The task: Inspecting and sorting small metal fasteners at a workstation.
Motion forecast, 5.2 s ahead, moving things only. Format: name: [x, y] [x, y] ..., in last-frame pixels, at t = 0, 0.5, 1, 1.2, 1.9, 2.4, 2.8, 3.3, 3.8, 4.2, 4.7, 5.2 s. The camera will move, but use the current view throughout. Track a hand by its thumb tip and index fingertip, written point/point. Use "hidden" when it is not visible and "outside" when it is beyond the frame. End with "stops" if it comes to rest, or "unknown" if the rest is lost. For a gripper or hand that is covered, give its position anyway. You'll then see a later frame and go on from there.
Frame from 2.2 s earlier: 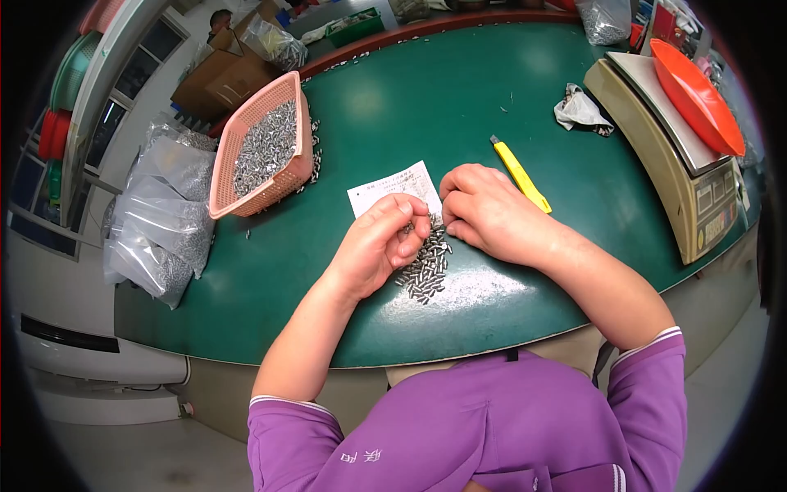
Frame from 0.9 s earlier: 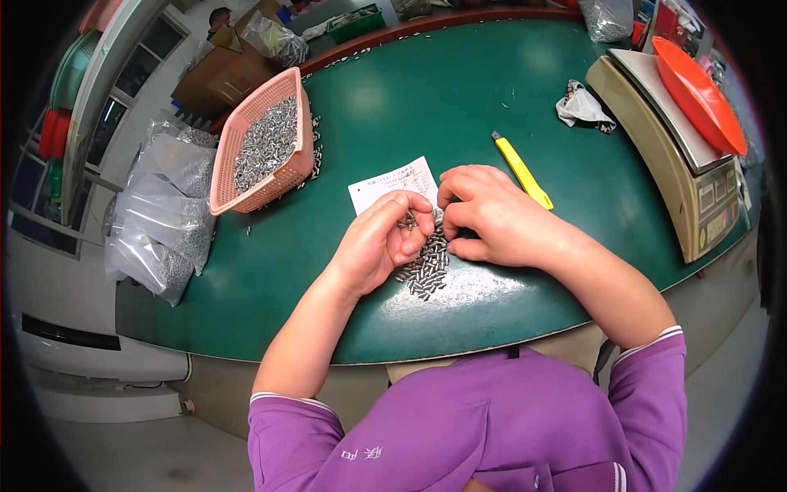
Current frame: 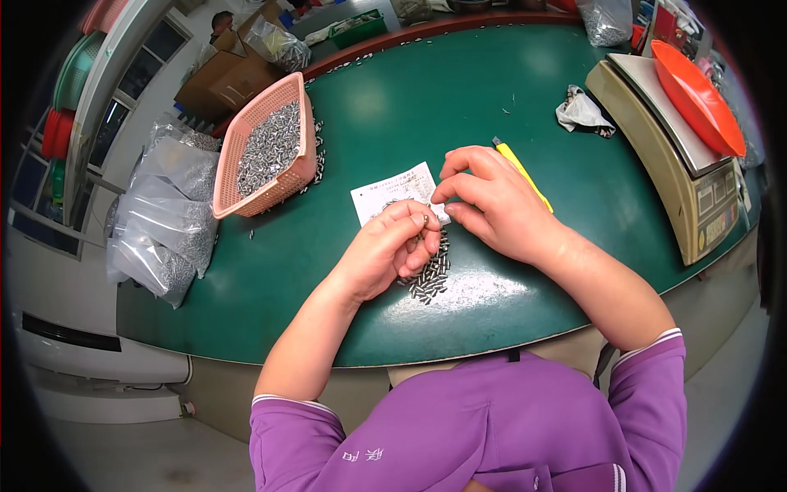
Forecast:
handful of small metal fasteners: [417, 236] [406, 222] [408, 230] [411, 221] [413, 232] [408, 227] [414, 222] [410, 228] [409, 227] [414, 222] [410, 230] [407, 226]
left hand: [423, 214]/[435, 224] [400, 199]/[424, 208] [409, 205]/[427, 209] [428, 220]/[437, 211] [412, 208]/[433, 213] [414, 210]/[426, 204] [430, 222]/[438, 213] [403, 205]/[428, 211] [408, 205]/[425, 209] [429, 221]/[433, 217] [407, 204]/[427, 216] [404, 201]/[420, 208]
right hand: [456, 210]/[449, 199] [456, 232]/[450, 222] [454, 228]/[454, 216] [443, 219]/[443, 210] [452, 219]/[450, 209] [451, 224]/[451, 215] [440, 222]/[440, 212] [455, 218]/[448, 209] [453, 227]/[455, 218] [446, 216]/[446, 206] [457, 209]/[440, 195] [452, 221]/[450, 212]

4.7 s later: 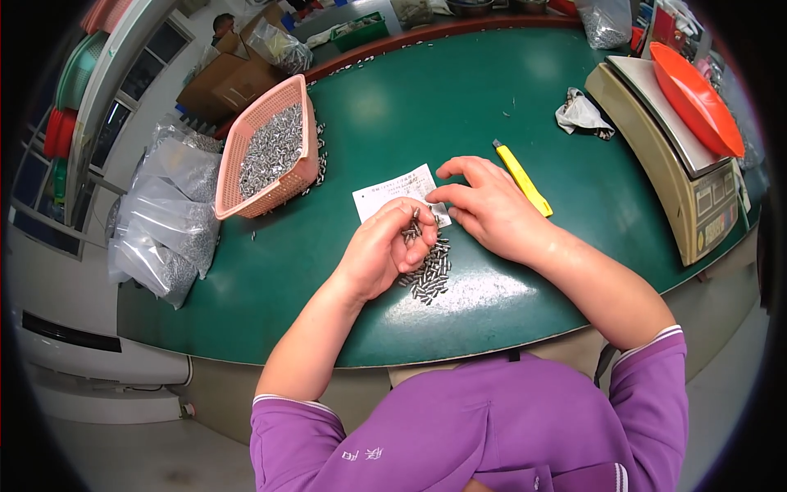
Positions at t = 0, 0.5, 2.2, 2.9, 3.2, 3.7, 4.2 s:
left hand: [408, 206]/[428, 217] [405, 203]/[420, 210] [404, 201]/[426, 212] [411, 204]/[424, 211] [424, 216]/[431, 212] [420, 210]/[436, 217] [418, 208]/[433, 215]
right hand: [457, 211]/[440, 197] [452, 223]/[451, 214] [454, 234]/[449, 222] [461, 248]/[458, 237] [448, 222]/[447, 214] [448, 207]/[441, 200] [452, 215]/[445, 204]

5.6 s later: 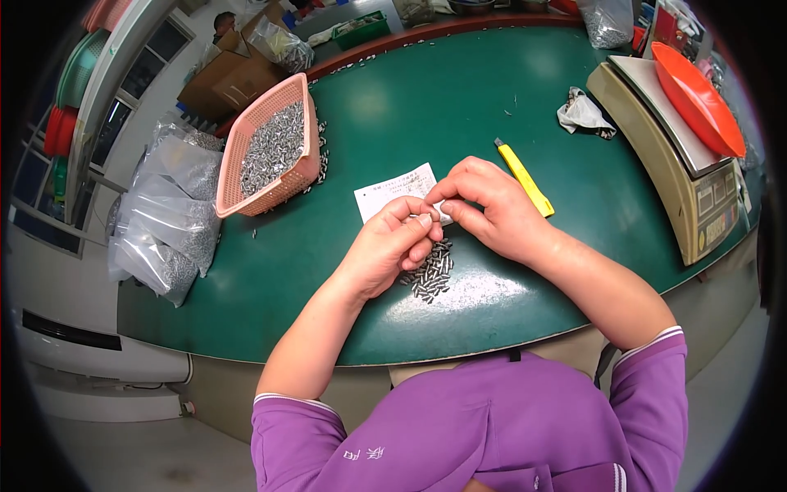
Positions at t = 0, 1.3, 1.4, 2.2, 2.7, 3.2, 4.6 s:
handful of small metal fasteners: [413, 220] [409, 217] [414, 221] [410, 223] [376, 193] [389, 200] [388, 209]
left hand: [429, 217]/[437, 215] [428, 214]/[434, 205] [432, 218]/[439, 208] [415, 202]/[420, 203] [365, 169]/[381, 171] [390, 176]/[397, 172] [396, 183]/[397, 184]
right hand: [449, 207]/[441, 199] [446, 212]/[443, 209] [443, 214]/[438, 211] [455, 201]/[447, 191] [452, 204]/[439, 194] [436, 185]/[434, 178] [439, 172]/[418, 165]

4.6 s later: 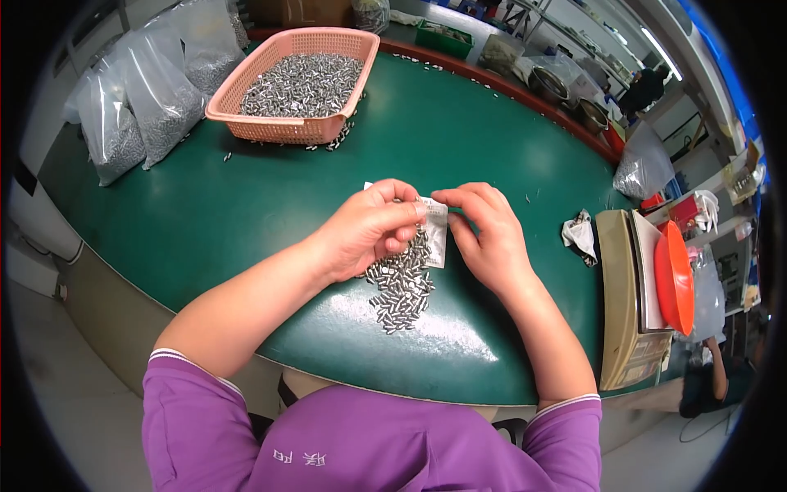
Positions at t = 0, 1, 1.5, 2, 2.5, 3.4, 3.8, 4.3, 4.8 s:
left hand: [420, 204]/[417, 203] [428, 212]/[432, 208] [429, 211]/[438, 217] [427, 211]/[426, 213] [415, 198]/[421, 202] stops
right hand: [457, 216]/[446, 199] [445, 218]/[444, 211] [439, 222]/[444, 213] [454, 221]/[456, 209] [441, 256]/[445, 241] stops

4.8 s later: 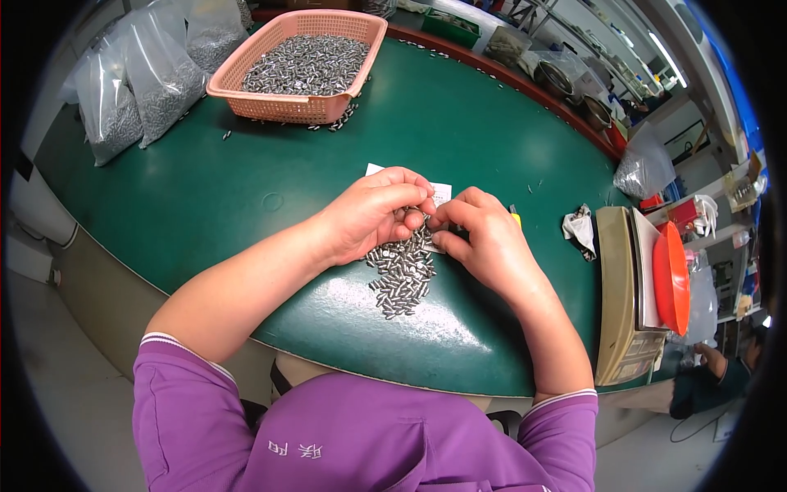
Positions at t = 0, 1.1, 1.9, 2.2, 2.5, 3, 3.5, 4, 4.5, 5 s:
left hand: [423, 189]/[427, 191] [422, 190]/[427, 190] [424, 190]/[428, 192] [432, 198]/[436, 204] [442, 209]/[444, 213] [432, 191]/[443, 207] [422, 173]/[424, 181] [426, 190]/[428, 195] [425, 185]/[434, 202] [413, 169]/[430, 193]
right hand: [444, 237]/[445, 227] [443, 226]/[447, 221] [440, 227]/[443, 217] [455, 205]/[461, 196] [449, 212]/[450, 201] [466, 193]/[462, 184] [442, 225]/[440, 217] [450, 206]/[454, 198] [446, 211]/[441, 193] [435, 223]/[437, 213]

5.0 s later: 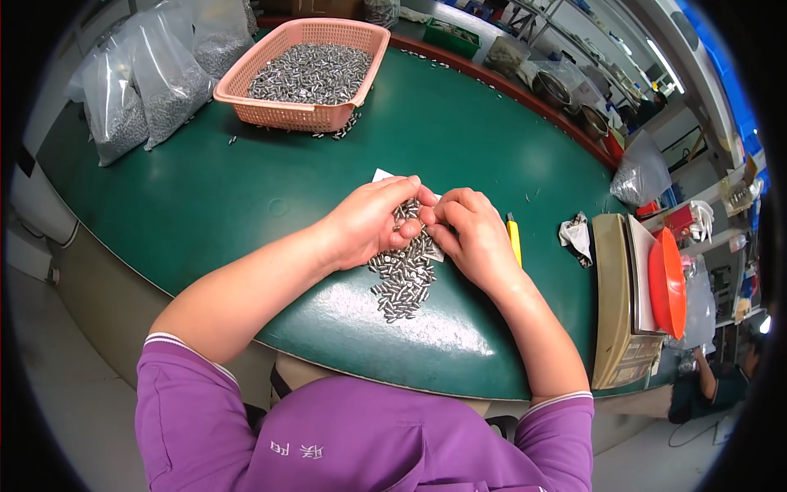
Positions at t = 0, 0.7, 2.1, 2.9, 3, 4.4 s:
left hand: [414, 178]/[430, 201] [438, 211]/[444, 209] [417, 180]/[430, 194] [432, 207]/[443, 211] [432, 205]/[443, 211] [421, 187]/[425, 193]
right hand: [435, 231]/[437, 221] [448, 210]/[448, 204] [435, 235]/[435, 224] [452, 208]/[448, 197] [457, 205]/[450, 194] [434, 233]/[433, 224]

